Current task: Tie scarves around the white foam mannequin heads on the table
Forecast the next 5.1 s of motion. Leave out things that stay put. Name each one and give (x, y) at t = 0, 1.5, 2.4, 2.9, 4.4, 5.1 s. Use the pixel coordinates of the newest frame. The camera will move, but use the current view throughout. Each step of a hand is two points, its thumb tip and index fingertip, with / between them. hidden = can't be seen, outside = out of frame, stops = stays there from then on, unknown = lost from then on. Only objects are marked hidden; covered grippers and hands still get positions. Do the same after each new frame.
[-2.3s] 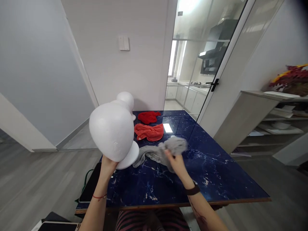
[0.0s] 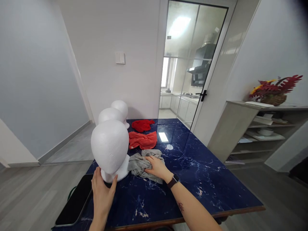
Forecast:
left hand: (117, 174)/(104, 165) (134, 199)/(140, 200) (164, 181)/(169, 181) (165, 180)/(171, 177) (166, 186)/(170, 186) (166, 192)/(165, 192)
right hand: (146, 171)/(144, 158) (136, 186)/(133, 188) (168, 146)/(167, 149) (167, 146)/(166, 149) (171, 147)/(172, 148) (170, 149)/(170, 149)

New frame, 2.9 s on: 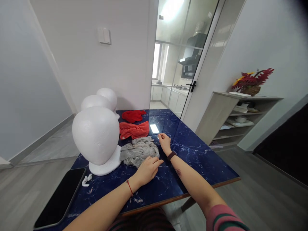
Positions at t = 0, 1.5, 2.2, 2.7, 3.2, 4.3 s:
left hand: (158, 166)/(164, 163) (159, 172)/(163, 172) (159, 178)/(158, 178) (159, 178)/(159, 178) (160, 179)/(160, 177) (159, 175)/(164, 175)

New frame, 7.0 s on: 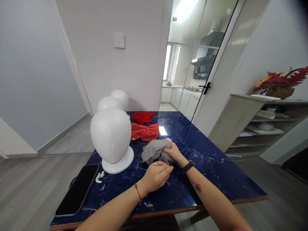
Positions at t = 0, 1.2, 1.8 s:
white foam mannequin head: (112, 139) (113, 138) (150, 133)
gray scarf: (157, 151) (182, 143) (189, 142)
left hand: (169, 173)/(175, 168) (122, 158)/(111, 146) (151, 152)/(145, 141)
right hand: (163, 149)/(161, 142) (184, 133)/(185, 131) (176, 143)/(172, 141)

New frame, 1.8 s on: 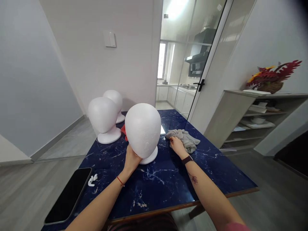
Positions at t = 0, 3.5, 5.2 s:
gray scarf: (184, 139) (201, 182) (153, 112)
left hand: (145, 151)/(139, 141) (168, 215)/(166, 180) (101, 139)/(95, 147)
right hand: (170, 141)/(167, 139) (171, 220)/(168, 221) (207, 91)/(186, 92)

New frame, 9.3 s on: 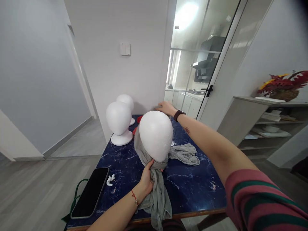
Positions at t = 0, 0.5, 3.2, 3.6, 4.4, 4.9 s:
gray scarf: (156, 172) (159, 169) (159, 152) (157, 171) (161, 183) (163, 183)
left hand: (154, 159)/(160, 164) (159, 161)/(160, 164) (153, 158)/(161, 161) (158, 162)/(163, 163) (157, 161)/(163, 162) (160, 167)/(162, 166)
right hand: (156, 109)/(160, 110) (193, 162)/(193, 168) (172, 96)/(165, 99) (160, 112)/(160, 112) (170, 197)/(164, 192) (172, 190)/(164, 181)

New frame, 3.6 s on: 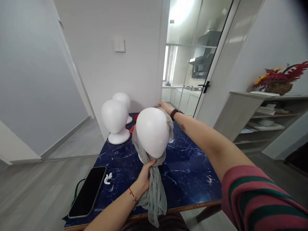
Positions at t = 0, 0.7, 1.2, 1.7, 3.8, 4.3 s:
gray scarf: (154, 168) (158, 179) (160, 180) (159, 176) (160, 168) (158, 171)
left hand: (155, 159)/(160, 160) (154, 158)/(160, 158) (157, 164)/(159, 163) (152, 171)/(155, 173) (158, 168)/(155, 170) (153, 163)/(146, 164)
right hand: (157, 109)/(156, 110) (167, 193)/(161, 188) (169, 185)/(161, 178) (170, 177)/(165, 171) (162, 189)/(154, 179) (160, 175)/(160, 160)

